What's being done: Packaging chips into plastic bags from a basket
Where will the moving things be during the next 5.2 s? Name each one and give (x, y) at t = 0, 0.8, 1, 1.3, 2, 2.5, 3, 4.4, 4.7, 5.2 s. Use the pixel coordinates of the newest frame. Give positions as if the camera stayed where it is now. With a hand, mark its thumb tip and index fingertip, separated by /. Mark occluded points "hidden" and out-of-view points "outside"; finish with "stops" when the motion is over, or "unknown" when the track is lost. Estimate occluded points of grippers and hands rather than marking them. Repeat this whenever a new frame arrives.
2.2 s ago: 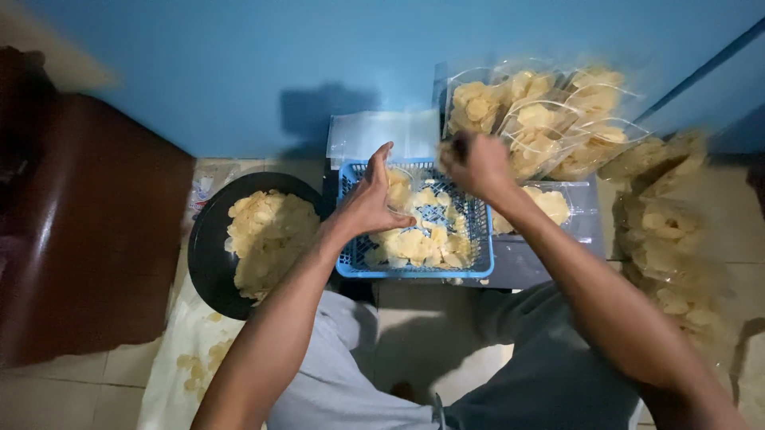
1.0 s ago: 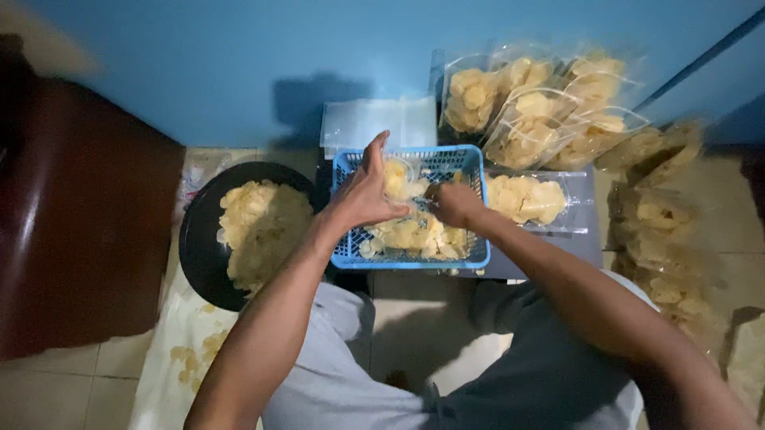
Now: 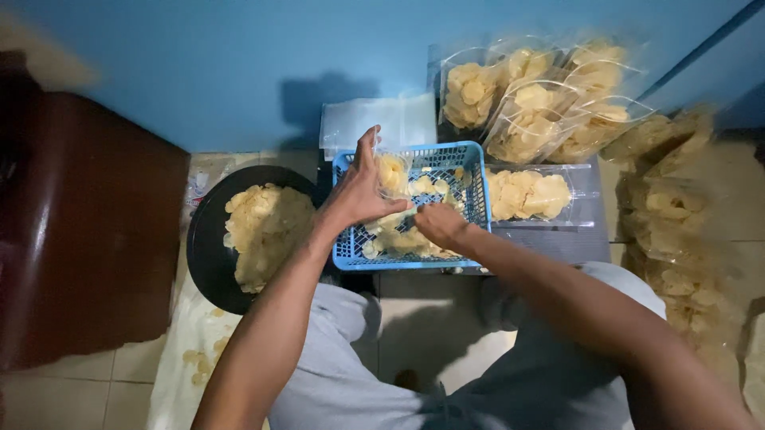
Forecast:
clear plastic bag of chips: (393, 174) (408, 181) (406, 179) (407, 181) (407, 177) (405, 177) (403, 181) (411, 188) (407, 191) (397, 184)
handful of yellow chips: hidden hidden (449, 143) (423, 157) (412, 156) hidden hidden hidden hidden hidden
left hand: (410, 203)/(381, 124) (416, 211)/(395, 136) (414, 213)/(394, 139) (413, 207)/(392, 135) (420, 206)/(397, 132) (419, 208)/(397, 132) (414, 204)/(394, 133) (423, 223)/(407, 132) (424, 223)/(401, 131) (409, 212)/(387, 126)
right hand: (422, 231)/(427, 230) (436, 189)/(442, 179) (445, 146)/(449, 129) (429, 159)/(417, 149) (415, 159)/(415, 153) (415, 162)/(419, 164) (418, 166)/(416, 164) (410, 191)/(410, 179) (400, 192)/(400, 174) (439, 218)/(441, 216)

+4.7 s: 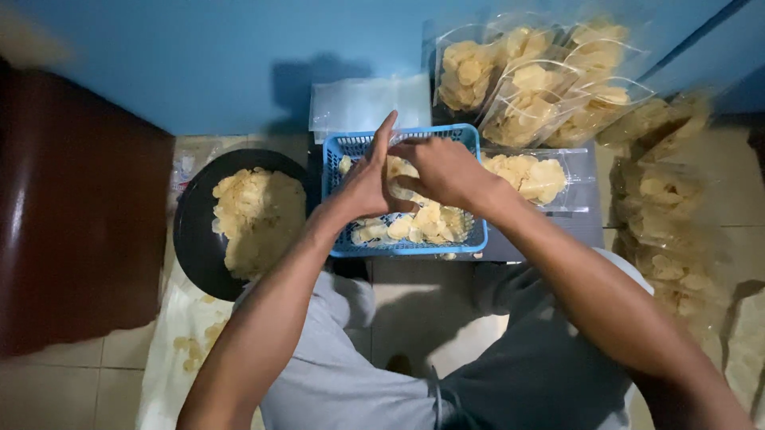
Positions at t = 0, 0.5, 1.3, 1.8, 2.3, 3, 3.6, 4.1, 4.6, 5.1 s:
clear plastic bag of chips: (402, 177) (391, 170) (393, 168) (397, 168) (400, 168) (397, 173) (390, 166) (386, 163) (390, 168) (392, 167)
handful of yellow chips: hidden hidden hidden (423, 125) (409, 142) hidden hidden hidden hidden hidden
left hand: (419, 211)/(395, 114) (403, 199)/(381, 109) (404, 207)/(382, 115) (408, 209)/(388, 117) (412, 210)/(390, 118) (412, 207)/(390, 115) (406, 195)/(375, 103) (405, 195)/(372, 101) (403, 195)/(378, 104) (403, 206)/(379, 111)
right hand: (394, 179)/(394, 159) (434, 205)/(436, 203) (428, 179)/(430, 175) (416, 136)/(424, 128) (410, 144)/(415, 139) (425, 119)/(431, 125) (417, 212)/(415, 205) (410, 227)/(413, 222) (404, 238)/(410, 230) (404, 227)/(410, 221)

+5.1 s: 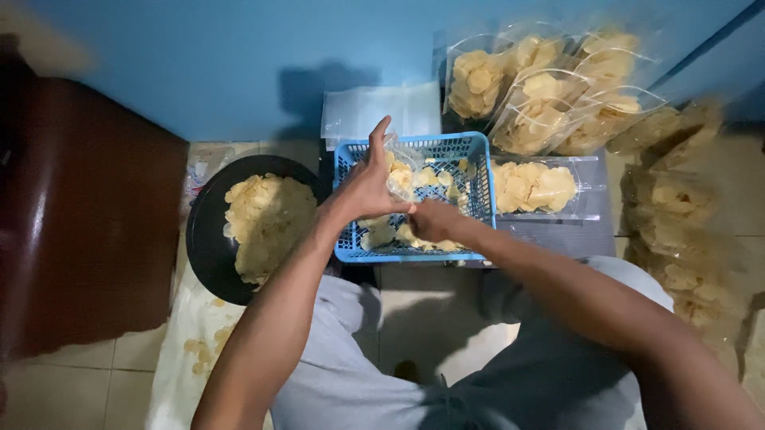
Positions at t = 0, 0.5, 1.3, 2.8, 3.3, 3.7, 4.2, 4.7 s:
handful of yellow chips: hidden hidden hidden hidden hidden hidden (439, 128) (399, 140)
right hand: (412, 232)/(418, 226) (439, 134)/(445, 123) (415, 163)/(420, 164) (447, 222)/(450, 207) (436, 224)/(447, 216) (438, 233)/(444, 228) (435, 141)/(446, 136) (402, 137)/(400, 134)

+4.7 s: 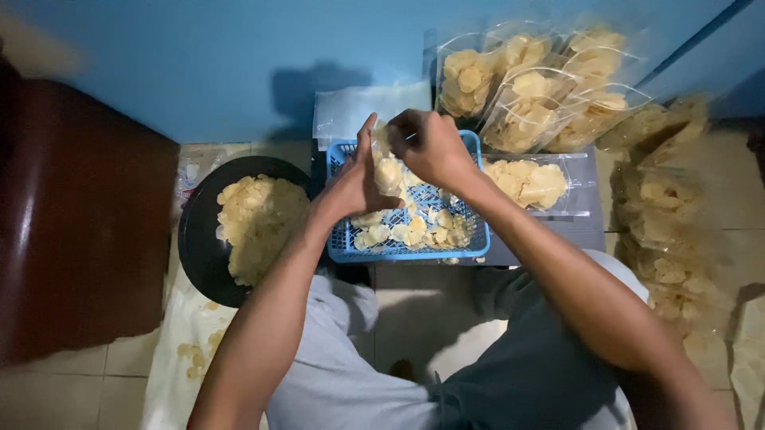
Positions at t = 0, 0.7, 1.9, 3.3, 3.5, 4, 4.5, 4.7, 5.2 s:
clear plastic bag of chips: (390, 167) (387, 172) (369, 156) (392, 171) (390, 176) (389, 174) (392, 187) (409, 178) (425, 158)
left hand: (408, 204)/(376, 113) (405, 205)/(382, 105) (395, 182)/(336, 86) (406, 206)/(377, 113) (407, 206)/(376, 114) (408, 206)/(371, 112) (364, 182)/(364, 106) (386, 181)/(365, 115) (404, 136)/(407, 138)
right hand: (392, 136)/(389, 133) (429, 128)/(418, 126) (397, 198)/(396, 180) (401, 150)/(395, 150) (398, 169)/(389, 167) (393, 159)/(392, 167) (403, 164)/(417, 172) (412, 148)/(420, 159) (457, 140)/(465, 116)

